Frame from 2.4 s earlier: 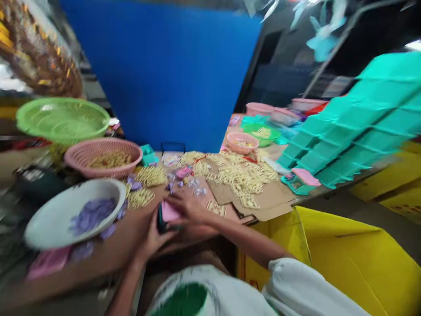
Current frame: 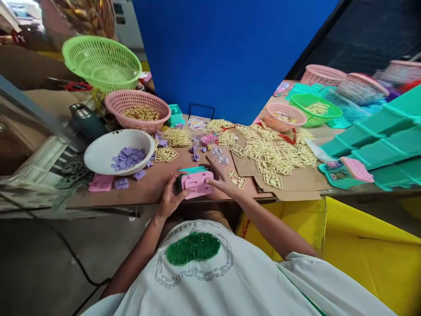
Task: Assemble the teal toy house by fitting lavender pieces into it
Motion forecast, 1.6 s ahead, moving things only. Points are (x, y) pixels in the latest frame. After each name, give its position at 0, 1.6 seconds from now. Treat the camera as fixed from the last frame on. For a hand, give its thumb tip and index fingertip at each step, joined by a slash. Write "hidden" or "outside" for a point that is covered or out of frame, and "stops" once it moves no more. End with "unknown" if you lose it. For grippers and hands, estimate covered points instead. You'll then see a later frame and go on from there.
left hand: (191, 185)/(187, 173) (180, 178)/(179, 163)
right hand: (204, 179)/(200, 157) (194, 170)/(189, 156)

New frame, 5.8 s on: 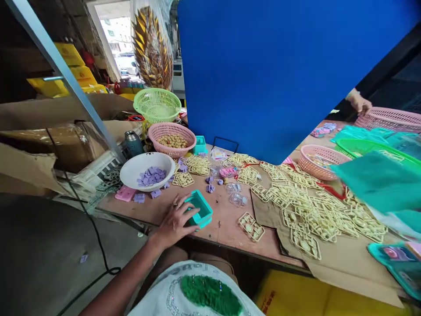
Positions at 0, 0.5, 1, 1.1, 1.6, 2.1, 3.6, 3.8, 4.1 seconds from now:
teal toy house shell: (199, 209) (181, 206) (178, 204) (177, 202) (177, 202) (191, 208) stops
teal toy house shell: hidden (213, 208) (216, 209) (211, 210) (215, 209) (228, 213) stops
left hand: (196, 228)/(200, 211) (181, 216)/(182, 206) (178, 208)/(178, 192) (177, 206)/(176, 190) (177, 205)/(174, 205) (190, 195)/(186, 198) (143, 181)/(152, 193) (143, 184)/(153, 196) (159, 189)/(168, 191)

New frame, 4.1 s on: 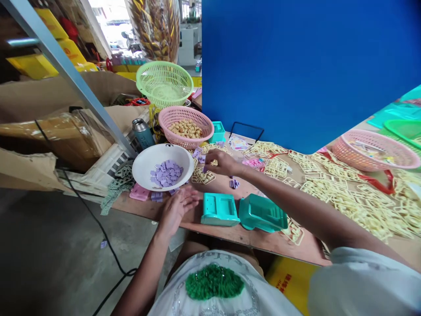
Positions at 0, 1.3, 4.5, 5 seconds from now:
handful of lavender pieces: (201, 159) (188, 196) outside outside
left hand: (183, 190)/(190, 190) (193, 198)/(192, 185) outside outside
right hand: (206, 163)/(207, 165) (200, 160)/(195, 156) unknown

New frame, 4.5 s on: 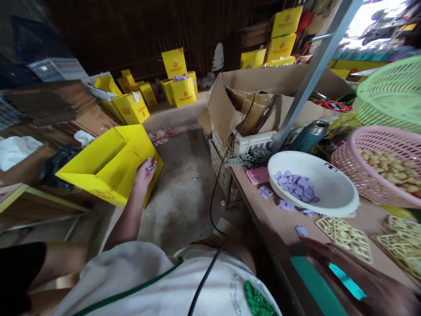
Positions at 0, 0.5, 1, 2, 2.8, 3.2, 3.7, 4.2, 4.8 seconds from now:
handful of lavender pieces: (150, 164) (154, 161) (167, 157) (296, 223) (390, 281) (393, 283) (393, 283) hidden hidden
left hand: (150, 158)/(149, 158) (157, 156)/(155, 154) (159, 151)/(169, 152) (292, 220)/(298, 207) (228, 191)/(231, 193) (230, 220)/(227, 215) (269, 247)/(267, 244) (306, 237)/(300, 230) (306, 236)/(306, 230)

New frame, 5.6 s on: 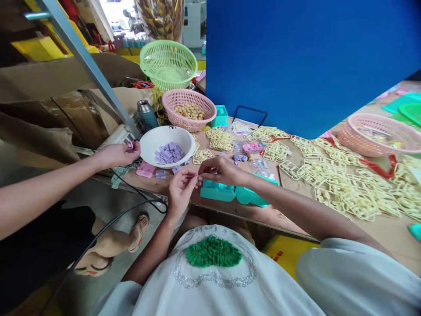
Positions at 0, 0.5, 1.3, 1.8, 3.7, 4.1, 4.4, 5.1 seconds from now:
teal toy house shell: (218, 189) (218, 189) (212, 181) stops
small lavender piece: (198, 176) (199, 175) (211, 176) (210, 175) hidden hidden hidden hidden
left hand: (199, 175)/(194, 174) (199, 176)/(197, 173) (218, 191)/(208, 169) (218, 190)/(205, 170) (218, 188)/(206, 169) stops
right hand: (195, 177)/(200, 178) (201, 171)/(205, 174) (204, 181)/(217, 180) (207, 179)/(215, 179) (211, 176)/(213, 182) (211, 175)/(213, 180) (210, 176)/(211, 175) (211, 179)/(213, 182)

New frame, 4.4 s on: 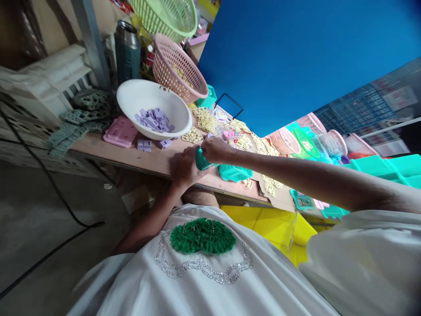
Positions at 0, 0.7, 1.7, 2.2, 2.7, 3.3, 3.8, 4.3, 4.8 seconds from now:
teal toy house shell: (205, 158) (206, 158) (209, 157) (227, 168) (213, 157) (207, 155) stops
small lavender piece: hidden hidden hidden (225, 166) (217, 151) hidden hidden (208, 153) hidden
left hand: (212, 165)/(202, 146) (212, 163)/(201, 146) (213, 165)/(201, 145) (227, 164)/(218, 160) (214, 160)/(208, 145) (216, 165)/(201, 145) stops
right hand: (206, 153)/(204, 152) (210, 155)/(208, 159) (209, 147)/(209, 151) (232, 171)/(220, 167) (213, 154)/(218, 156) (206, 149)/(209, 152) (207, 150)/(209, 153) stops

